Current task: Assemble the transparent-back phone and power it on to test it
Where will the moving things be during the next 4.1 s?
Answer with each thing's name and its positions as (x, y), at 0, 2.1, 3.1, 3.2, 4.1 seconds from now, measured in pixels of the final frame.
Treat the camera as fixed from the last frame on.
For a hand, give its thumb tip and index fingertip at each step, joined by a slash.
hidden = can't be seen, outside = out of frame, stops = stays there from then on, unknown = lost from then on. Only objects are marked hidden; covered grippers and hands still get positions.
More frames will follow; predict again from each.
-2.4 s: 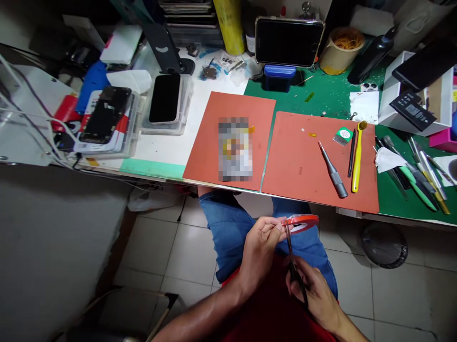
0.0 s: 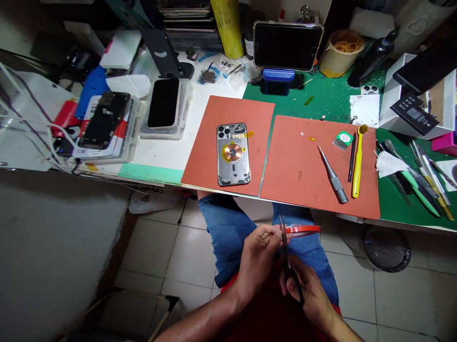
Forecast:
red tape roll: (301, 230) (300, 228) (286, 225) (282, 225) (282, 225)
black-handled scissors: (288, 263) hidden (373, 185) stops
left hand: (284, 230)/(284, 235) (274, 223)/(280, 232) (276, 237)/(285, 229) (276, 239)/(284, 229) (273, 239)/(278, 225)

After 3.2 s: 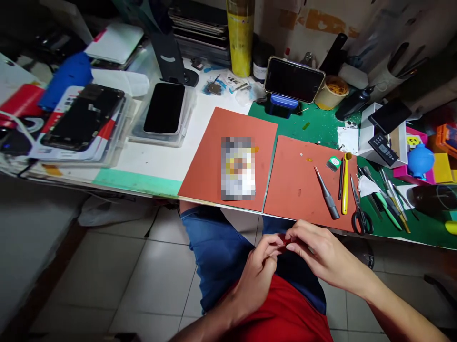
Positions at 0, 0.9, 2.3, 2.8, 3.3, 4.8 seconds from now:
red tape roll: (284, 239) (282, 239) (285, 237) (284, 238) (284, 236) (319, 263)
left hand: (277, 254)/(285, 244) (273, 254)/(278, 240) (271, 257)/(276, 241) (271, 256)/(275, 241) (270, 256)/(274, 240) (310, 255)/(294, 231)
right hand: (293, 239)/(287, 243) (240, 178)/(239, 186) (240, 177)/(240, 185) (241, 179)/(241, 182) (238, 181)/(239, 181) (338, 273)/(331, 271)

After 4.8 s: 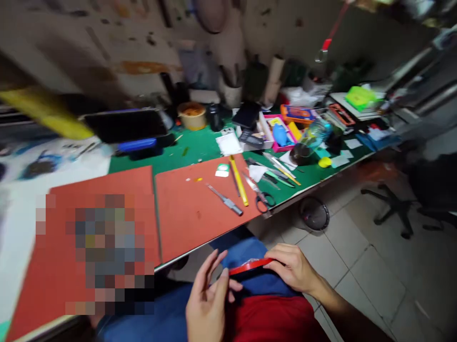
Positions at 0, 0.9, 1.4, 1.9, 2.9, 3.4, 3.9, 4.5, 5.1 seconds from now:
red tape roll: (250, 267) (316, 190) hidden hidden hidden hidden hidden hidden hidden
phone with exposed copper coil: (107, 245) (107, 245) (107, 245) (107, 245) (107, 250) (111, 248) (121, 245) stops
left hand: (232, 270)/(221, 253) (287, 237)/(298, 225) unknown
right hand: (269, 262)/(267, 264) (324, 182)/(321, 182) unknown

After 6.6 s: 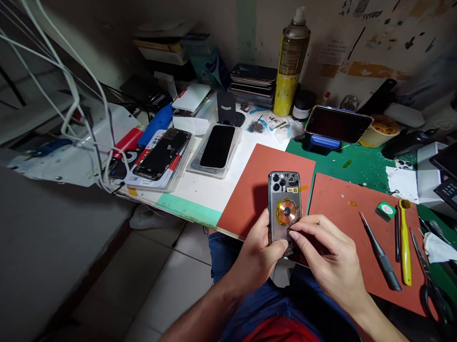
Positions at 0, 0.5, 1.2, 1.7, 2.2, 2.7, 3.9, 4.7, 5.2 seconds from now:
left hand: (295, 244)/(295, 209) (294, 245)/(293, 212) (294, 236)/(286, 205) (294, 237)/(286, 206) (297, 250)/(293, 212) (291, 244)/(291, 214) (290, 241)/(290, 212) (293, 239)/(293, 213) (293, 238)/(283, 208)
right hand: (297, 235)/(290, 231) (298, 233)/(291, 233) (302, 238)/(303, 227) (303, 240)/(305, 228) (301, 248)/(293, 240) (300, 240)/(292, 240) (297, 236)/(291, 238) stops

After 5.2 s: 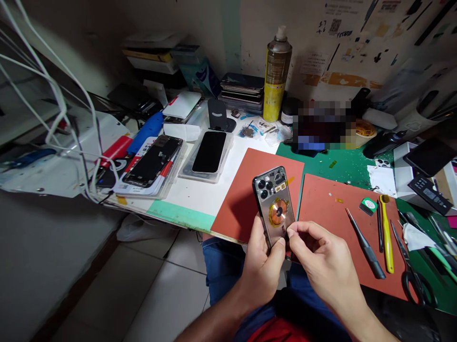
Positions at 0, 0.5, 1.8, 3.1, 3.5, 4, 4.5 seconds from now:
phone with exposed copper coil: (276, 211) (277, 210) (273, 208) (261, 203) (269, 198) (266, 204) (267, 204)
left hand: (284, 236)/(274, 208) (284, 236)/(277, 212) (282, 224)/(272, 197) (259, 191)/(257, 187) (275, 187)/(265, 184) (255, 201)/(253, 194) (251, 220)/(250, 205)
right hand: (289, 231)/(286, 237) (288, 234)/(284, 236) (356, 254)/(356, 248) (376, 171)/(372, 184) (371, 233)/(362, 235) (360, 217)/(352, 219) (335, 193)/(327, 197)

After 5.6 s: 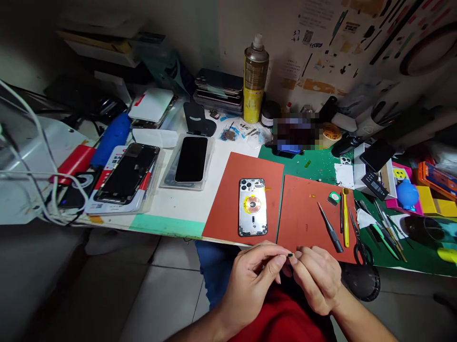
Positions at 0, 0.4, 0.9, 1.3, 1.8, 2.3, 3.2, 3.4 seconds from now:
tiny phone component: (290, 255) (289, 247) (277, 247) (270, 249) (255, 238) hidden hidden hidden
left hand: (284, 256)/(292, 258) (282, 255)/(289, 248) (270, 248)/(277, 255) (263, 251)/(268, 260) (250, 239)/(255, 250) (240, 236)/(248, 228) (244, 235)/(251, 222) (244, 235)/(251, 221)
right hand: (295, 265)/(287, 268) (298, 249)/(291, 251) (286, 253)/(278, 250) (275, 253)/(271, 256) (261, 243)/(257, 250) (258, 217)/(258, 225) (255, 214)/(257, 223) (256, 215)/(257, 222)

